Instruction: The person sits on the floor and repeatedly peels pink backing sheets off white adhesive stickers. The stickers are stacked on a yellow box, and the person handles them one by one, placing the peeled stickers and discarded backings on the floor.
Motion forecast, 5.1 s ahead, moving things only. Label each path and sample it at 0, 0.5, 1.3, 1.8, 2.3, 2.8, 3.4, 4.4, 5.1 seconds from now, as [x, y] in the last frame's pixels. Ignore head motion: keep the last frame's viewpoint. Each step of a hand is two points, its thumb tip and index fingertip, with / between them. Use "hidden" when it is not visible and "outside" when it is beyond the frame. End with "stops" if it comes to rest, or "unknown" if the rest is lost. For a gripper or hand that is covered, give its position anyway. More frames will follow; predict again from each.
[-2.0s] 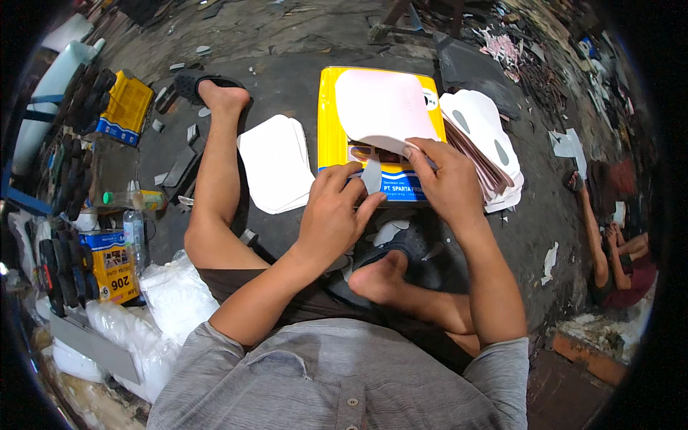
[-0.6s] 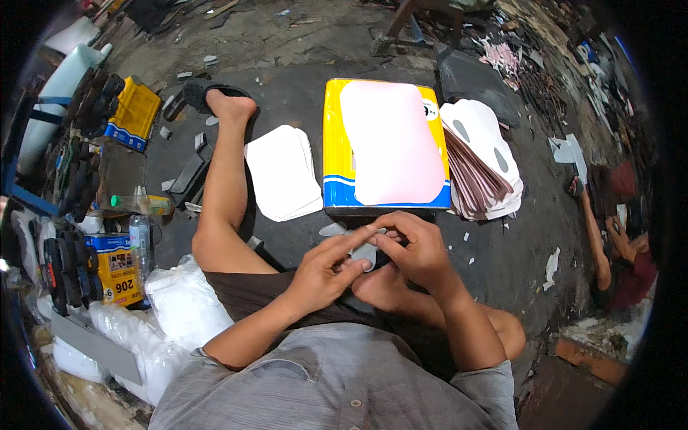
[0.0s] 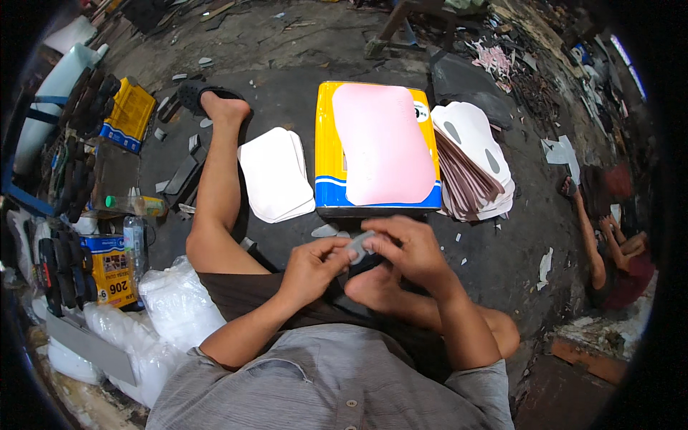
pink and white sheet: [384, 145] [379, 141] [377, 133] [376, 127] [378, 132] [376, 126] [376, 124] [378, 135] [379, 144]
gray teardrop patch: [360, 246] [332, 202] [363, 181] [362, 169] [360, 180] [361, 169] [361, 168] [360, 187] [404, 146]
left hand: [353, 256]/[354, 247] [326, 214]/[327, 204] [364, 197]/[359, 191] [366, 188]/[360, 181] [362, 192]/[358, 187] [365, 188]/[360, 181] [364, 189]/[359, 183] [366, 215]/[361, 193] [329, 193]/[352, 173]
right hand: [372, 239]/[372, 222] [388, 199]/[376, 178] [395, 185]/[390, 171] [398, 173]/[393, 160] [392, 187]/[386, 173] [399, 171]/[394, 158] [398, 172]/[394, 160] [387, 190]/[382, 177] [376, 213]/[369, 188]

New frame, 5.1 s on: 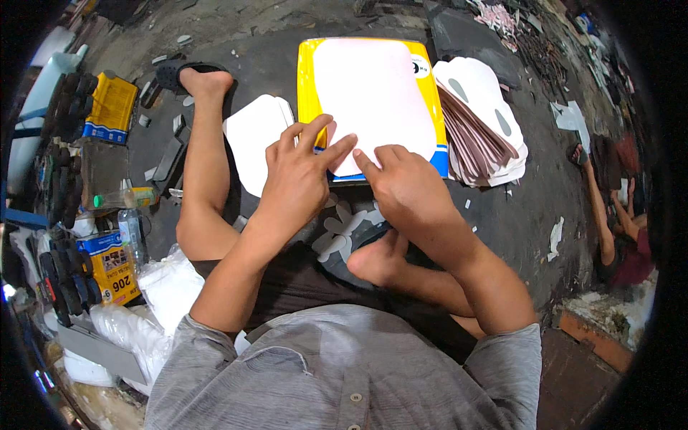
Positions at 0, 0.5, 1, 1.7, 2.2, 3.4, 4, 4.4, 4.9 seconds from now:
pink and white sheet: [374, 103] [451, 78] [379, 92] [374, 75] [373, 90] [373, 88] [376, 102] stops
gray teardrop patch: [404, 103] [458, 49] hidden hidden hidden hidden hidden hidden hidden
gray teardrop patch: hidden hidden hidden [352, 182] [358, 150] [355, 140] [352, 168] [356, 159] hidden
left hand: [320, 163]/[345, 139] [331, 220]/[344, 215] [351, 231]/[349, 221] [340, 205]/[341, 199] [361, 167]/[353, 158] [359, 163]/[354, 155] [358, 189]/[352, 170] [361, 194]/[357, 170] [357, 199]/[352, 174]
right hand: [376, 183]/[366, 155] [501, 105]/[503, 65] [380, 7]/[392, 15] [400, 149]/[388, 126] [395, 155]/[388, 134] [397, 144]/[391, 130] [385, 169]/[378, 154] [387, 163]/[381, 150] [385, 171]/[374, 153]

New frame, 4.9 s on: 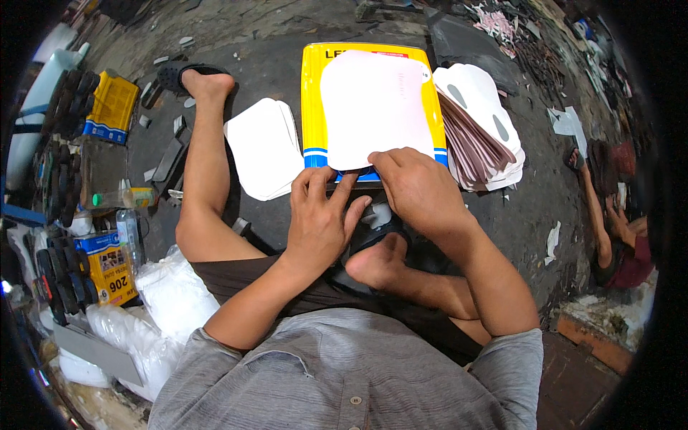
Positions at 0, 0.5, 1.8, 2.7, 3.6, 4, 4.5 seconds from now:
pink and white sheet: [375, 107] [380, 113] [481, 110] stops
pink and white sheet: [261, 148] [261, 148] [253, 140] [371, 91] [370, 69] [374, 86] [377, 90]
gray teardrop patch: hidden hidden hidden hidden [353, 168] [356, 153] [354, 151]
left hand: [357, 202]/[353, 177] [321, 159]/[355, 135] [280, 156]/[280, 147] [342, 231]/[341, 229] [340, 187]/[337, 172] [349, 173]/[352, 154] [359, 164]/[354, 155]
right hand: [386, 175]/[375, 157] [378, 190]/[364, 161] [292, 210]/[291, 189] [461, 19]/[454, 17] [404, 123]/[395, 106] [389, 153]/[381, 135] [385, 153]/[381, 139]

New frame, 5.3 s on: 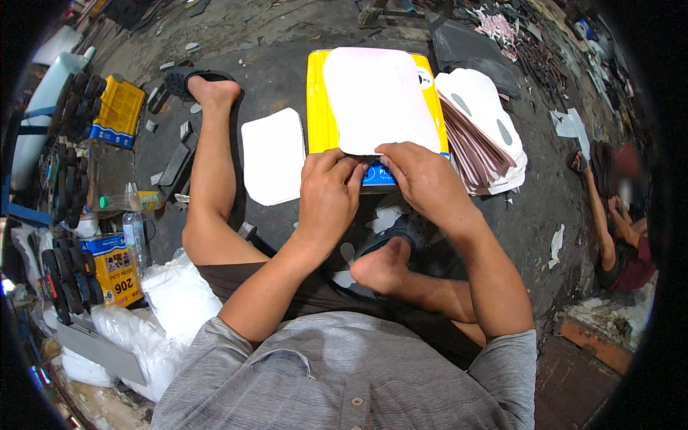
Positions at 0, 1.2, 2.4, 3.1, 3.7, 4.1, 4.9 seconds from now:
gray teardrop patch: hidden hidden [322, 209] [344, 178] [361, 154] stops
left hand: [363, 168]/[357, 162] [333, 167]/[358, 146] [308, 227]/[317, 211] [367, 182]/[358, 168] [369, 171]/[362, 162] stops
right hand: [386, 162]/[384, 150] [381, 185]/[368, 168] [376, 157]/[373, 127] [392, 173]/[386, 152] [394, 156]/[392, 143] [392, 156]/[390, 143] [396, 152]/[394, 144]

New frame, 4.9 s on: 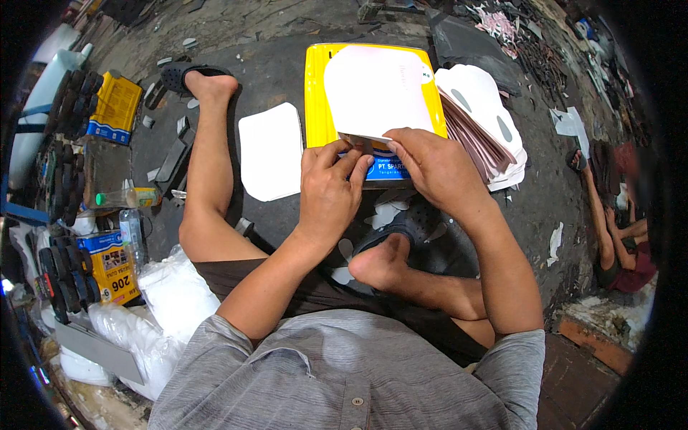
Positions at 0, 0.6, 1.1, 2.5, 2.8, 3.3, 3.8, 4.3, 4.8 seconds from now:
pink and white sheet: [377, 91] [379, 101] [378, 98] [480, 108] stops
pink and white sheet: [270, 152] [270, 152] [270, 152] [270, 152] [270, 152] [250, 154] [216, 130] [190, 132] [272, 145]
pink and white sheet: hidden hidden hidden hidden hidden [269, 155] [346, 102] [528, 101] [465, 89]
gray teardrop patch: [361, 145] [360, 163] [360, 158] [458, 96] stops
left hand: [369, 161]/[359, 154] [363, 179]/[357, 165] [371, 196]/[364, 168] [307, 183]/[294, 167] [307, 183]/[293, 163] [268, 174]/[268, 157] [174, 153]/[173, 146] [189, 149]/[185, 135] [318, 216]/[327, 206]
right hand: [396, 146]/[394, 139] [387, 161]/[386, 152] [390, 160]/[388, 151] [520, 138]/[526, 136] [319, 231]/[315, 216] [276, 187]/[272, 174] [425, 124]/[415, 122] [622, 109]/[618, 96] [559, 73]/[549, 62]

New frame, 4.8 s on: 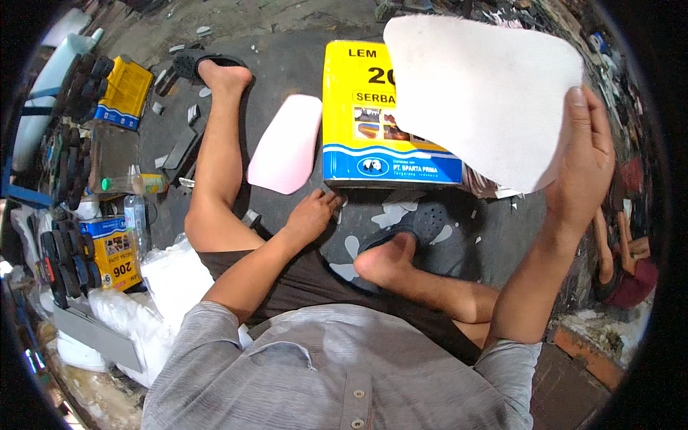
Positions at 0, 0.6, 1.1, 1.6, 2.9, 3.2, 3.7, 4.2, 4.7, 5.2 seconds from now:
pink and white sheet: [484, 99] [468, 68] [393, 91] [390, 87] [392, 99] [391, 101] [391, 106] [447, 93] [384, 114] [409, 34]
gray teardrop patch: [338, 207] [379, 149] [374, 157] [375, 141] [372, 161] [370, 162] [401, 129] [445, 83] hidden hidden
left hand: [326, 212]/[336, 202] [375, 164]/[366, 150] [375, 167]/[372, 154] [379, 162]/[372, 154] [371, 171]/[367, 161] [376, 184]/[372, 167] [340, 172]/[366, 147] [338, 229]/[348, 222] [343, 250]/[344, 244] [359, 179]/[360, 167]
right hand: [575, 92]/[566, 80] [547, 41]/[538, 34] [408, 156]/[395, 138] [409, 147]/[405, 132] [399, 161]/[395, 152] [398, 162]/[394, 153] [396, 180]/[379, 157] [486, 106]/[484, 90] [405, 38]/[416, 17] [446, 89]/[437, 64]

